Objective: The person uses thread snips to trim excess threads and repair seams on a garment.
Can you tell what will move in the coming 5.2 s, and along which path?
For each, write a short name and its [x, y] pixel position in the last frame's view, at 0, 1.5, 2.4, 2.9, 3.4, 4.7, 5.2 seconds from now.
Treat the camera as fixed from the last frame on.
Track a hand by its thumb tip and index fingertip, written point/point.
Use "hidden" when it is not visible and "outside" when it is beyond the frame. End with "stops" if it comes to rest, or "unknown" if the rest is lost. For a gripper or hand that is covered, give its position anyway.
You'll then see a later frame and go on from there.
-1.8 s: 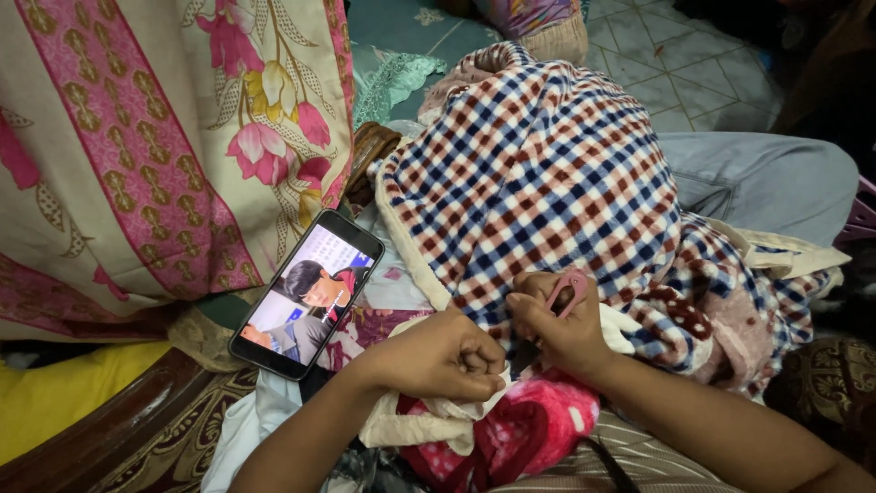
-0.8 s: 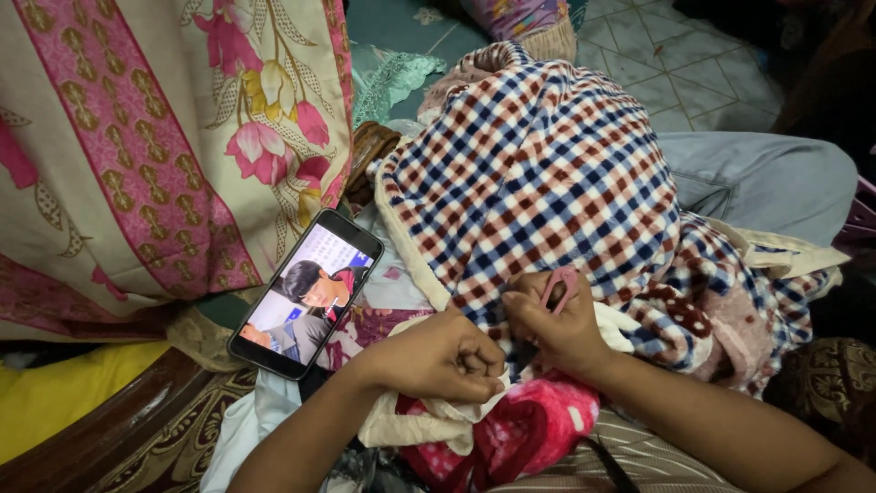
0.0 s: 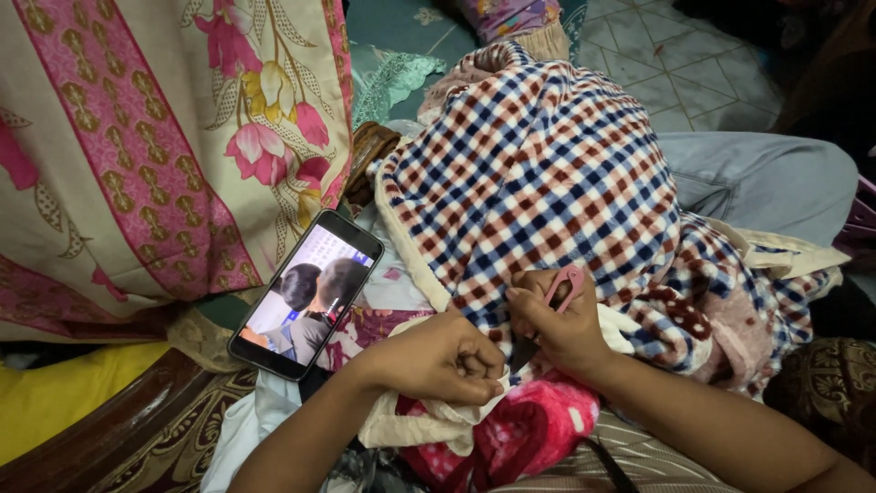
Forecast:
pink thread snips: [550, 310] [556, 305] [546, 313] [597, 309] [578, 356] hidden [574, 282]
checkered fleece garment with cream trim: [554, 212] [554, 212] [554, 212] [552, 214] [553, 218] [557, 260] [554, 231]
left hand: [483, 398]/[473, 405] [480, 406]/[459, 409] [482, 409]/[453, 410] [484, 406]/[463, 407] [499, 387]/[504, 387] outside [435, 298]/[434, 273]
right hand: [514, 297]/[538, 329] [521, 287]/[546, 315] [506, 310]/[539, 332] [555, 307]/[567, 324] [588, 371]/[546, 347] [738, 379]/[686, 348] [543, 300]/[534, 289]

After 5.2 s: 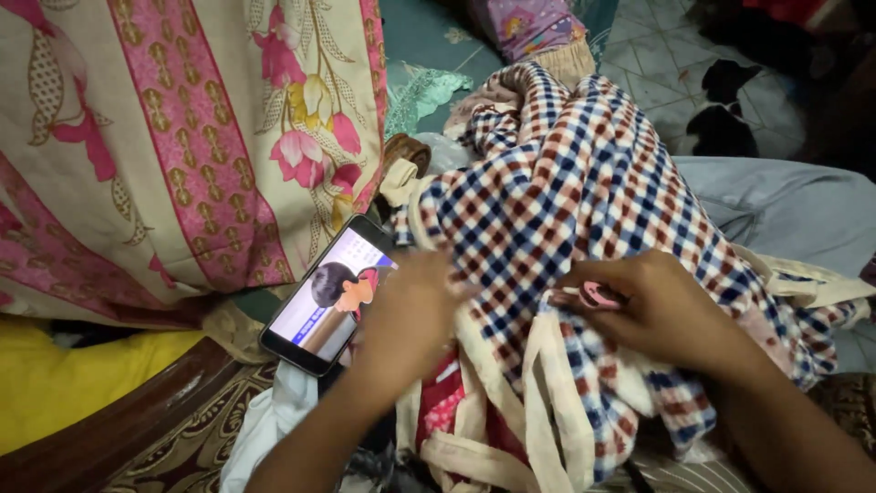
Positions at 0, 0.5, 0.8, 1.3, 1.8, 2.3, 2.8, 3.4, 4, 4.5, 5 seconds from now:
pink thread snips: [600, 296] [568, 318] [625, 284] [552, 267] [565, 251] [592, 342] [692, 320] [585, 275] [557, 273] [541, 251] [545, 257]
checkered fleece garment with cream trim: [582, 246] [578, 239] [578, 241] [588, 230] [592, 226] [590, 231] [593, 233] [593, 224] stops
left hand: [463, 304]/[463, 281] [524, 323]/[525, 301] [523, 339]/[511, 308] [509, 331]/[511, 301] [511, 342]/[528, 317] [536, 367]/[552, 344] [502, 355]/[537, 344] [501, 336]/[508, 333] [499, 338]/[507, 326] [486, 341]/[491, 321] [485, 349]/[490, 341]
right hand: [569, 311]/[560, 301] [566, 330]/[547, 310] [589, 304]/[601, 287] [603, 201]/[555, 242] [555, 243]/[542, 237] [536, 330]/[542, 295] [608, 295]/[625, 284] [594, 226]/[536, 268] [609, 216]/[514, 270] [504, 235]/[507, 274] [504, 252]/[531, 281]

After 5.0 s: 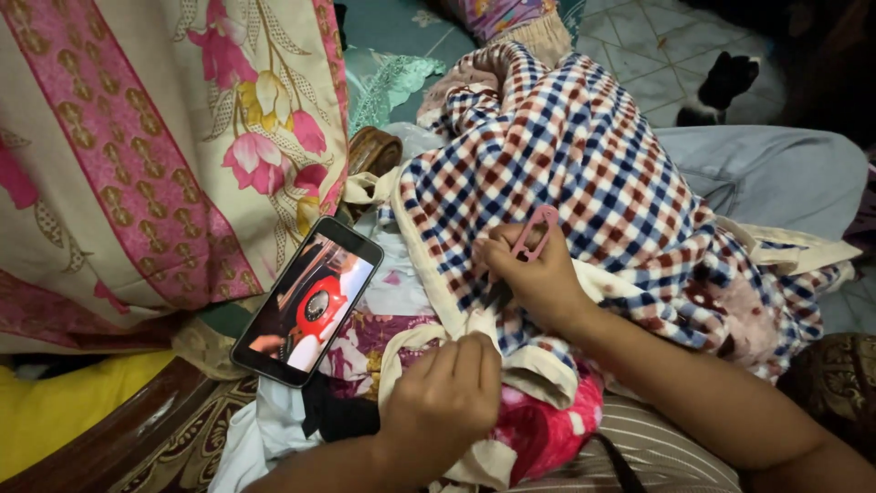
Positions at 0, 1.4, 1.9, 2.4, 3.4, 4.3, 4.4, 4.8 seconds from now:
pink thread snips: [523, 249] [611, 369] [645, 390] [683, 413] [751, 376] [605, 317] [601, 320] [592, 315]
checkered fleece garment with cream trim: [575, 212] [599, 176] [641, 205] [570, 220] [593, 232] [579, 232] stops
left hand: [465, 350]/[470, 342] [432, 329]/[425, 310] unknown
right hand: [481, 246]/[510, 276] [543, 306]/[568, 300] [582, 364]/[586, 383] [572, 333]/[649, 356] [637, 360]/[650, 362] [554, 315]/[592, 346] [551, 317]/[589, 347] [547, 313]/[577, 345]

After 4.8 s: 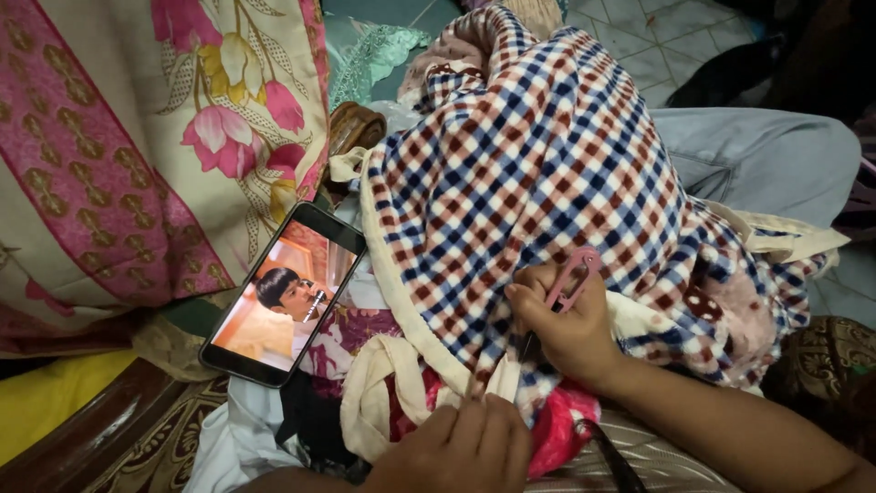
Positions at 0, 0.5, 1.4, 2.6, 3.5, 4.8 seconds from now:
pink thread snips: [558, 297] [542, 294] [533, 303] [525, 307] [528, 296] [523, 306]
left hand: [495, 399]/[496, 402] [502, 421]/[499, 404] [502, 425]/[498, 407] [493, 425]/[489, 422] [485, 441]/[488, 435] [483, 439]/[487, 435]
right hand: [512, 296]/[542, 329] [498, 292]/[537, 320] [487, 314]/[538, 331] [484, 324]/[529, 337] [481, 310]/[518, 324] [479, 326]/[523, 339]

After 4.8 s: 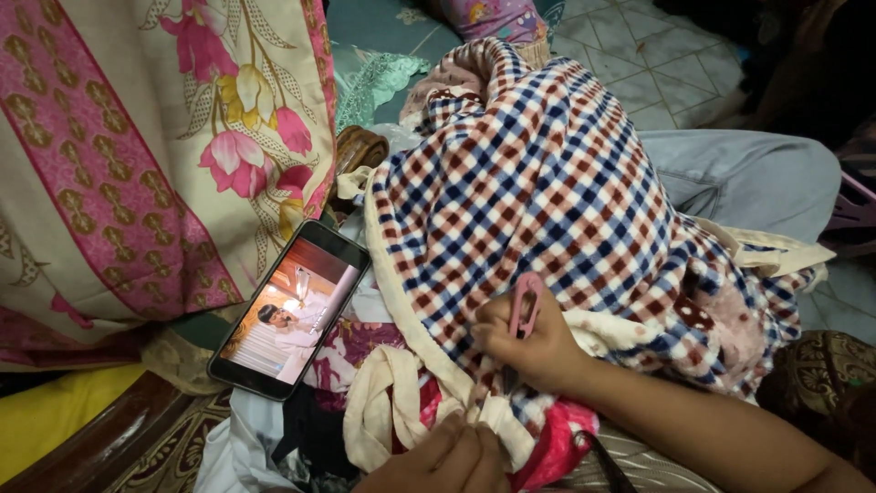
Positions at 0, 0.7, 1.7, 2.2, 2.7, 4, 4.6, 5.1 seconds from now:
pink thread snips: [521, 319] [519, 316] [503, 338] [521, 314] [631, 348] [619, 380] [726, 395] [730, 466]
left hand: [484, 450]/[488, 446] [471, 447]/[482, 452] [476, 449]/[481, 453] [468, 452]/[478, 454] [507, 385]/[489, 370] [514, 473]/[547, 382] [514, 471]/[557, 380] outside/[571, 409]
right hand: [479, 338]/[522, 351] [478, 337]/[521, 346] [466, 358]/[508, 369] [474, 322]/[505, 339] [552, 364]/[545, 331] [591, 412]/[583, 348] [628, 384]/[633, 415] [713, 482]/outside

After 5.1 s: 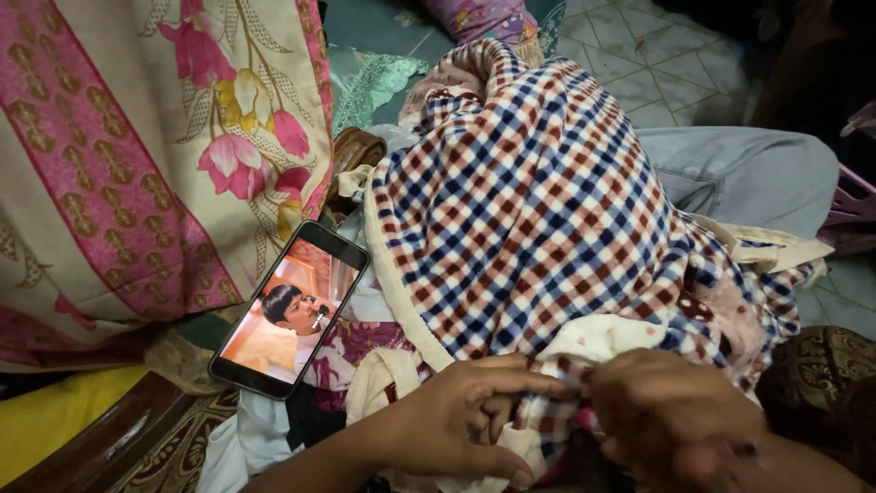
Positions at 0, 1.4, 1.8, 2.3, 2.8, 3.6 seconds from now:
pink thread snips: [719, 446] [583, 380] [584, 383] [625, 367] [604, 371] [607, 364]
left hand: [522, 485]/[566, 397] [530, 469]/[544, 418] [528, 482]/[543, 417] [522, 487]/[562, 382] [527, 484]/[556, 391] [522, 483]/[554, 371]
right hand: [700, 461]/[652, 481] [537, 360]/[559, 410] [536, 361]/[554, 410] [587, 343]/[594, 411] [560, 352]/[575, 405] [567, 350]/[586, 397]

